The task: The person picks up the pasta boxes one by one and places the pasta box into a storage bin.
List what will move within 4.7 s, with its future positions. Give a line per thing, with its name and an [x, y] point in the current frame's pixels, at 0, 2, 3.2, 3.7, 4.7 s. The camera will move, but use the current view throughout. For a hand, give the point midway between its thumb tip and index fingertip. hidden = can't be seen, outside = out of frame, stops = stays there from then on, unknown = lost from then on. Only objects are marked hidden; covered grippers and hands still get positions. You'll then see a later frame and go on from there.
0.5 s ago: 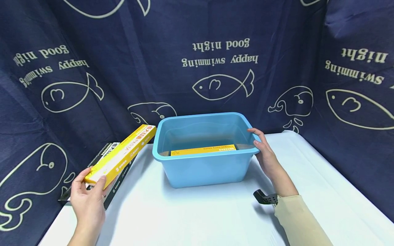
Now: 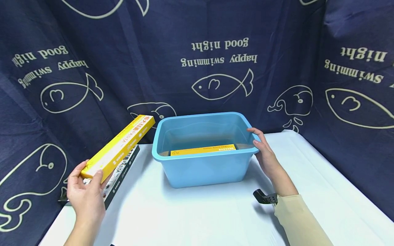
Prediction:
yellow pasta box: [120, 147] [155, 138] [173, 134] [178, 133] [186, 135]
left hand: [94, 166] [116, 146] [135, 133] [143, 128] [159, 123]

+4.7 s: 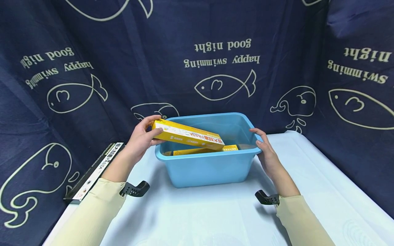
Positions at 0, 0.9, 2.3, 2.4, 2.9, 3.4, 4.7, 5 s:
yellow pasta box: [188, 135] [196, 137] [201, 137] [201, 137] [205, 147] stops
left hand: [162, 123] [170, 123] [172, 127] [172, 127] [171, 127] [170, 126] [164, 135] [161, 138]

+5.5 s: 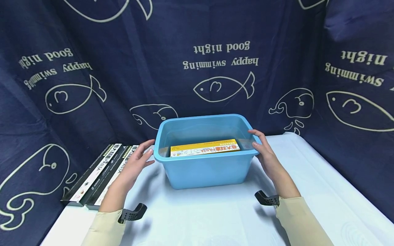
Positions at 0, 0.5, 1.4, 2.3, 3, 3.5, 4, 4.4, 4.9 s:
left hand: [153, 145] [136, 155] [116, 168] [105, 181] [102, 188] [102, 193] [101, 194] [101, 193] [99, 190]

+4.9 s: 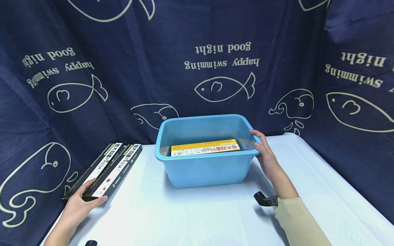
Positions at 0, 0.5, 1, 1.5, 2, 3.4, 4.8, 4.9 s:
black pasta box: [114, 172] [113, 169] [113, 168] [114, 167] [113, 167] [108, 164] [119, 146] [121, 145]
left hand: [100, 189] [96, 184] [93, 182] [94, 180] [93, 180] [84, 178] [93, 162] [94, 161]

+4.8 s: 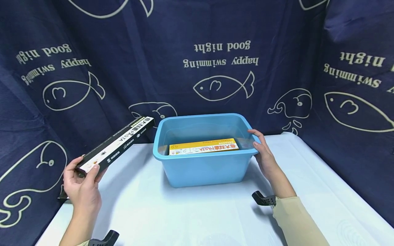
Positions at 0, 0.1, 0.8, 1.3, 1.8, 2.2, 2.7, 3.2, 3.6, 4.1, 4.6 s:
black pasta box: [117, 145] [118, 144] [126, 135] [136, 132] [147, 132] [155, 132] [165, 133] [174, 134] [181, 136] [189, 142] [195, 142]
left hand: [90, 161] [91, 161] [97, 154] [105, 148] [115, 146] [122, 144] [131, 144] [139, 142] [145, 139] [155, 137] [163, 133]

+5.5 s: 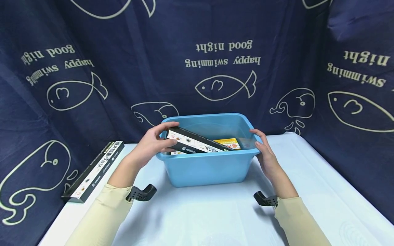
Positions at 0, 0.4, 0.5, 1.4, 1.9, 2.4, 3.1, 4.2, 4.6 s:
black pasta box: [198, 143] [202, 144] [203, 144] [203, 147] [207, 151] stops
left hand: [178, 134] [180, 136] [180, 136] [179, 143] [180, 146] [179, 144] [175, 142] [144, 143] [136, 146]

